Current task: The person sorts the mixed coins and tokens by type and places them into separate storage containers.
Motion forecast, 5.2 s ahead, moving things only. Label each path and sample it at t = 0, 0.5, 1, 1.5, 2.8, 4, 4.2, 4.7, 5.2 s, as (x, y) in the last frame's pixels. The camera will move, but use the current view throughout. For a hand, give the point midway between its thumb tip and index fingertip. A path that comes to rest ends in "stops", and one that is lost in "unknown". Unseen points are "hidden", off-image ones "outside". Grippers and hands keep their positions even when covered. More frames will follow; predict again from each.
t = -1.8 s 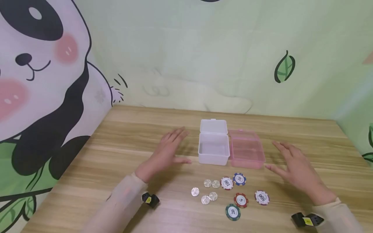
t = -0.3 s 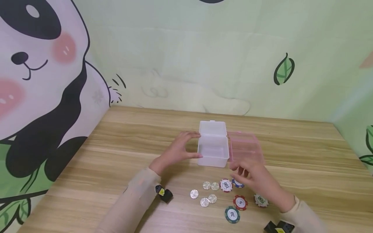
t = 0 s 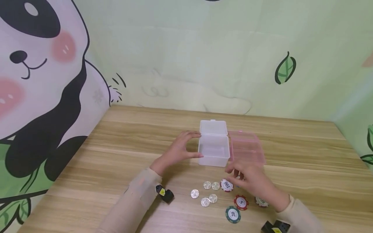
silver coin: (216, 186) (216, 186) (216, 186) (214, 186) (214, 162) hidden hidden hidden (205, 156)
right hand: (221, 171) (214, 174) (210, 180) (210, 180) (211, 158) (202, 150) (202, 151) (203, 150) (205, 146)

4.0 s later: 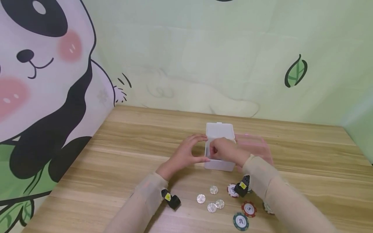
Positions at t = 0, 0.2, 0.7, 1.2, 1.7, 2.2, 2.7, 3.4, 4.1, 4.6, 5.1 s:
silver coin: (214, 190) (214, 190) (214, 190) (214, 190) (214, 190) (214, 190) (214, 190) (215, 190) (216, 174) (216, 152) (212, 153)
right hand: (208, 153) (208, 154) (210, 153) (211, 149) (214, 166) (211, 181) (210, 184) (211, 184) (214, 170) (214, 150) (210, 149)

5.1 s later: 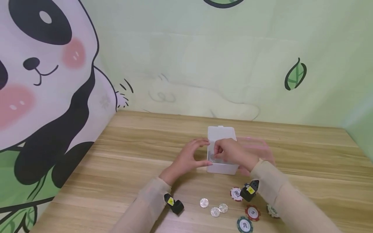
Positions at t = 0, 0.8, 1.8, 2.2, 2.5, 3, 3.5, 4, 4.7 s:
right hand: (211, 153) (212, 154) (214, 148) (216, 150) (217, 158) (218, 178) (217, 195) (217, 201) (218, 201)

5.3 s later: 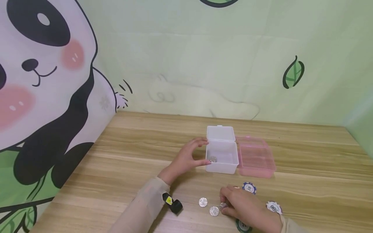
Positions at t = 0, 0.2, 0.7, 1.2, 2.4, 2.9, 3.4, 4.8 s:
silver coin: (223, 205) (222, 206) (223, 204) (224, 191) (216, 154) (216, 158) hidden (220, 160)
right hand: (218, 201) (217, 201) (218, 198) (220, 185) (213, 151) (211, 154) (213, 154) (215, 152)

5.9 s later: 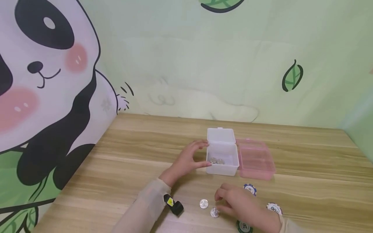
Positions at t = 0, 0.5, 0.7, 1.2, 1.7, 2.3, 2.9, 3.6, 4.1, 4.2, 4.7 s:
silver coin: (215, 212) (214, 212) (214, 212) (214, 212) (215, 211) (215, 213) (223, 196) (223, 167) (215, 156) (214, 157) (212, 160)
right hand: (212, 198) (209, 205) (209, 205) (210, 205) (211, 205) (211, 206) (220, 189) (220, 163) (213, 152) (212, 153) (210, 155)

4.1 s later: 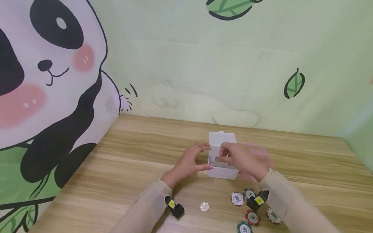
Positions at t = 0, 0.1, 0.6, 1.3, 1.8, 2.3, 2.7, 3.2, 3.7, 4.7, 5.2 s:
right hand: (215, 155) (214, 155) (212, 158) (214, 158) (215, 157) (215, 157) (215, 159) (215, 164) (210, 177) (202, 197) (202, 200)

